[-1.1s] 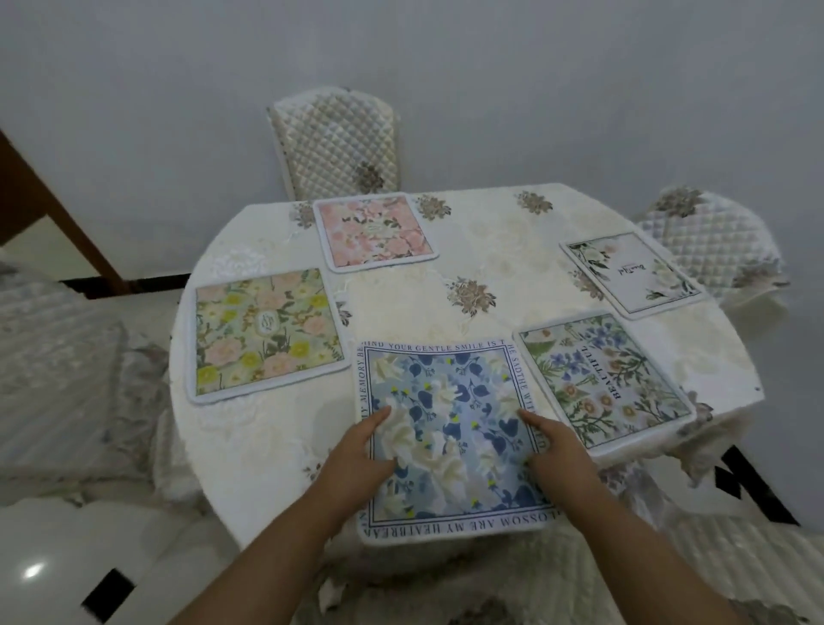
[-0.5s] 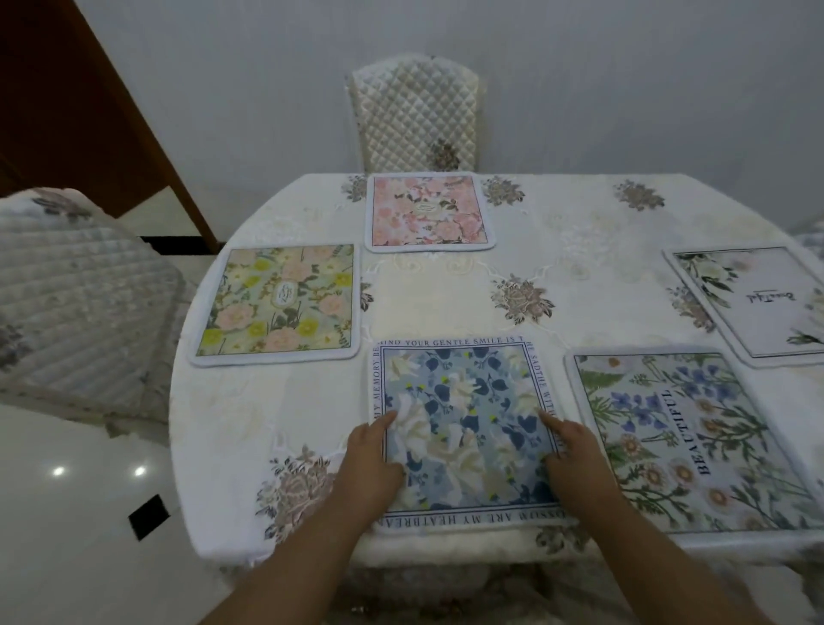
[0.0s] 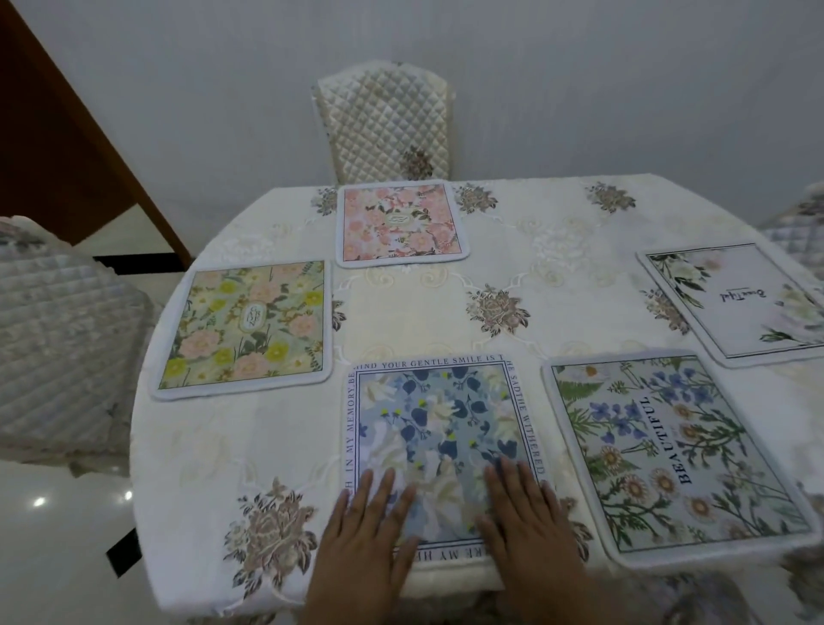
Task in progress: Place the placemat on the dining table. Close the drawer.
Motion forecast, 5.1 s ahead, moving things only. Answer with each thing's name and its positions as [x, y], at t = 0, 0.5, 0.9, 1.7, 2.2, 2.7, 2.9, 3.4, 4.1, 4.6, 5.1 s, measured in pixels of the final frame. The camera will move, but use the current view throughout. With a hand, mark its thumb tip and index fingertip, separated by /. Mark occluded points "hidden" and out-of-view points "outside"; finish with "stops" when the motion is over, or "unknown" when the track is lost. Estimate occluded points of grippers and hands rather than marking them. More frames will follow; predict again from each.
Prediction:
left hand: [413, 542]/[405, 490] [436, 406]/[422, 368] [376, 433]/[371, 406] outside unknown
right hand: [485, 516]/[496, 464] [444, 390]/[463, 355] [499, 419]/[508, 394] unknown

